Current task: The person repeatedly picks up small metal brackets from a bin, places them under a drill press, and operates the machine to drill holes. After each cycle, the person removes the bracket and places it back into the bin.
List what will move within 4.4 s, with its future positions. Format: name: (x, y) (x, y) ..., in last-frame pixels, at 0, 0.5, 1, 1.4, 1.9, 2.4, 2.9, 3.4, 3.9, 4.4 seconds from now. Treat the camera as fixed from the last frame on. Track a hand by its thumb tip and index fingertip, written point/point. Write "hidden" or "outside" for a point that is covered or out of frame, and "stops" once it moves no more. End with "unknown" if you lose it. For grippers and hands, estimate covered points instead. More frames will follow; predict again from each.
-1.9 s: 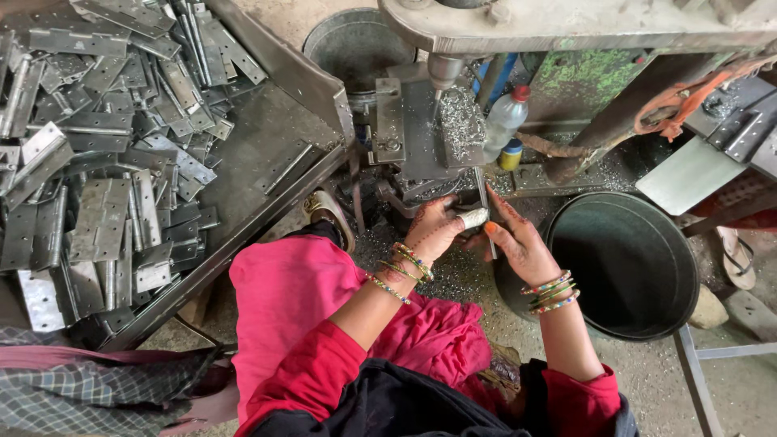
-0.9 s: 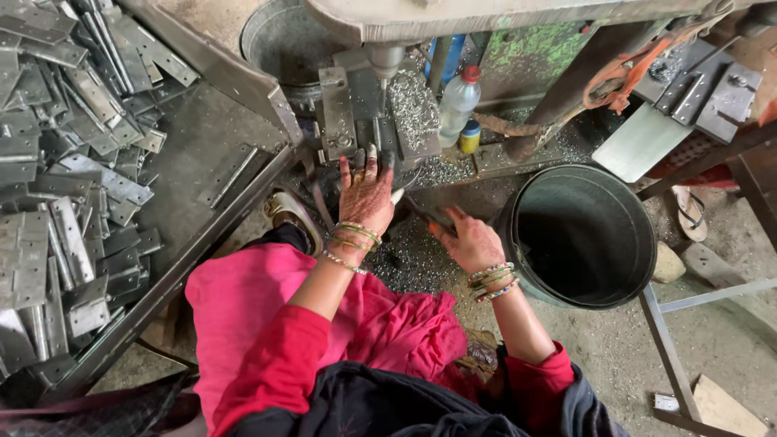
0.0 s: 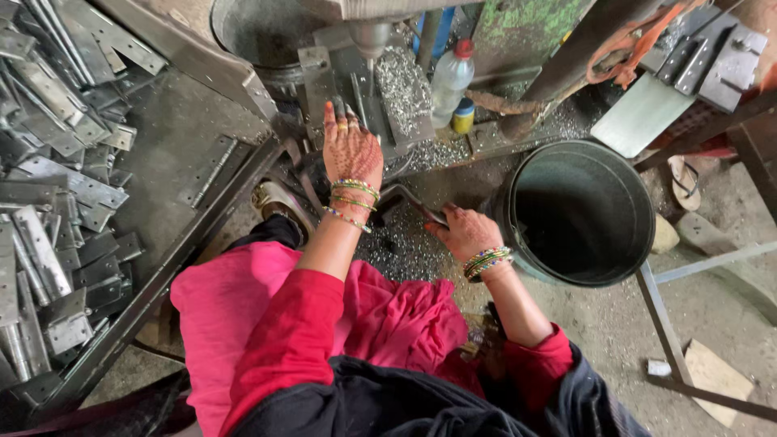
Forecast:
steel hinge bracket: (358, 98) (361, 85) (356, 68) (349, 69) (355, 72) (358, 92) (355, 82) (357, 135) (367, 122) (358, 107)
bent metal drill press lever: (416, 203) (418, 199) (420, 195) (415, 198) (419, 200) (434, 199) (441, 212) (422, 190) (418, 216) (414, 218)
left hand: (373, 135)/(356, 131) (369, 124)/(359, 114) (356, 99)/(348, 101) (350, 100)/(343, 99) (354, 108)/(346, 103) (358, 128)/(349, 123) (373, 131)/(371, 110) (368, 170)/(361, 146) (384, 159)/(367, 132) (369, 146)/(355, 125)
right hand: (428, 227)/(448, 221) (430, 229)/(451, 226) (431, 229)/(451, 221) (425, 239)/(448, 240) (428, 237)/(448, 238) (425, 196)/(443, 186) (427, 180)/(443, 176) (424, 187)/(441, 178) (427, 248)/(446, 249) (424, 250)/(442, 248)

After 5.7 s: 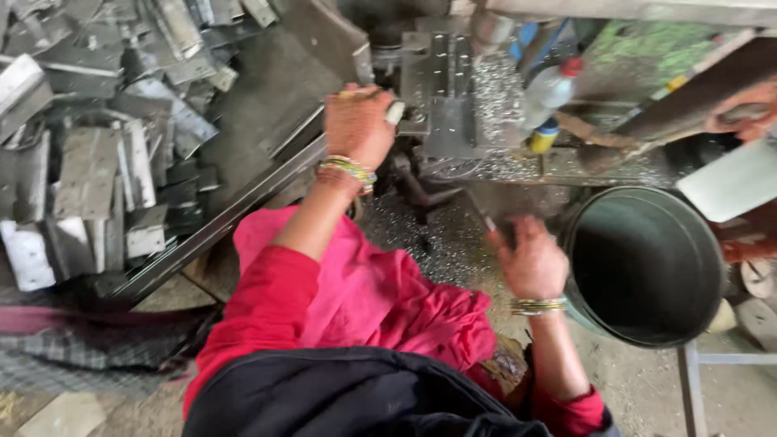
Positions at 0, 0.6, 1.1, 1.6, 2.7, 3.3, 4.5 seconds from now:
steel hinge bracket: (295, 131) (286, 123) (312, 122) (440, 122) (441, 98) (446, 80) (459, 78)
bent metal drill press lever: (476, 206) (461, 198) (472, 195) (476, 195) (462, 219) (464, 217) (485, 211)
left hand: (388, 118)/(385, 114) (277, 133)/(269, 118) (286, 131)/(280, 119) (445, 149)/(429, 126) (443, 137)/(432, 123) (440, 110)/(431, 110) (478, 126)/(472, 116)
right hand: (493, 234)/(513, 223) (491, 189)/(507, 193) (493, 187)/(511, 193) (494, 197)/(514, 193) (464, 253)/(482, 255) (468, 252)/(488, 253) (501, 191)/(517, 187)

